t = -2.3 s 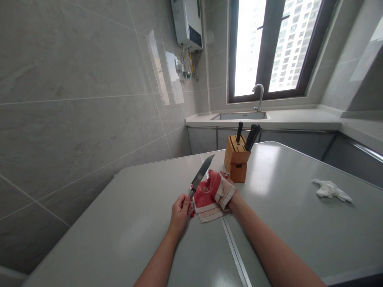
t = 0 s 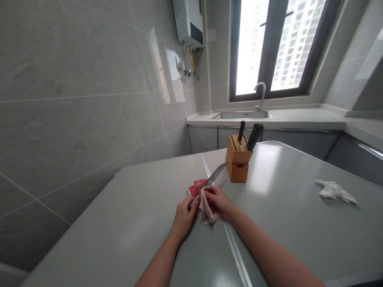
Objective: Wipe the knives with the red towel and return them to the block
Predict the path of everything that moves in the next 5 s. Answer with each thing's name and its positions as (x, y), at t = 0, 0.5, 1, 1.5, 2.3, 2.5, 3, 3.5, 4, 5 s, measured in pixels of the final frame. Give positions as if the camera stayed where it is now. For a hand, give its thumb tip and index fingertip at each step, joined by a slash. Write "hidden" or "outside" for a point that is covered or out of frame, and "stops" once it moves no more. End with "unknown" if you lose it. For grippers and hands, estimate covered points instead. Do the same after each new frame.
black-handled kitchen knife: (209, 181) (206, 180) (201, 177) (209, 181) (212, 182) (212, 183) (212, 182) (209, 182) (207, 181) (213, 181)
left hand: (199, 201)/(200, 205) (196, 199)/(196, 207) (192, 197)/(192, 208) (200, 203)/(201, 208) (201, 204)/(203, 209) (198, 202)/(200, 211) (197, 203)/(196, 213) (194, 202)/(194, 212) (192, 201)/(192, 210) (202, 204)/(202, 213)

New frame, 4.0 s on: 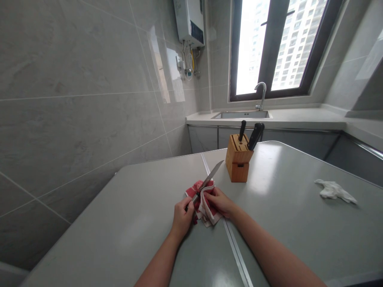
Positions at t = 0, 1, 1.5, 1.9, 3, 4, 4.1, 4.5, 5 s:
left hand: (192, 201)/(193, 210) (202, 204)/(202, 213) (197, 200)/(199, 212) (196, 200)/(197, 211) (200, 202)/(201, 209) (198, 200)/(198, 209) (198, 200)/(198, 210) (196, 198)/(196, 209) (200, 202)/(201, 210)

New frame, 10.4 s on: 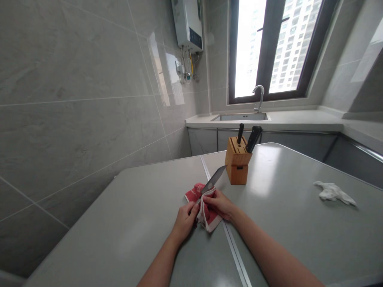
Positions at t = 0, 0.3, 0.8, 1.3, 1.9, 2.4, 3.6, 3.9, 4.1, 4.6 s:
black-handled kitchen knife: (209, 184) (211, 185) (212, 183) (212, 184) (210, 183) (203, 180) (209, 184) (209, 183) (208, 183) (203, 180)
left hand: (199, 204)/(197, 215) (197, 206)/(200, 213) (199, 205)/(198, 218) (196, 202)/(197, 220) (194, 201)/(196, 218) (189, 198)/(195, 213) (192, 199)/(202, 212) (196, 201)/(200, 213) (194, 200)/(200, 212) (192, 199)/(199, 209)
right hand: (203, 199)/(202, 194) (204, 195)/(202, 194) (207, 189)/(204, 190) stops

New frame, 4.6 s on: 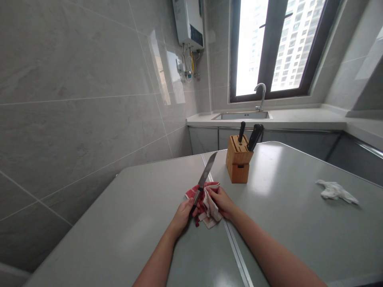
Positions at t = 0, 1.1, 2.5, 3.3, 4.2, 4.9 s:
black-handled kitchen knife: (203, 179) (212, 181) (209, 180) stops
left hand: (193, 197)/(200, 207) (194, 197)/(198, 209) (202, 206)/(200, 214) (195, 197)/(199, 212) (197, 199)/(199, 213) (202, 205)/(197, 210)
right hand: (206, 188)/(204, 189) (207, 188)/(204, 191) (204, 193)/(203, 195) (204, 193)/(202, 195) (204, 195)/(201, 194) (203, 195)/(200, 197)

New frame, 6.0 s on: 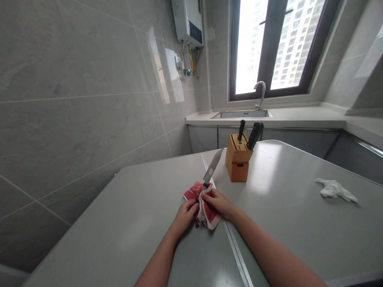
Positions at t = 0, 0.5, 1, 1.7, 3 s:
left hand: (200, 203)/(201, 209) (201, 204)/(199, 212) (200, 204)/(194, 211) (194, 197)/(196, 214) (196, 199)/(196, 212)

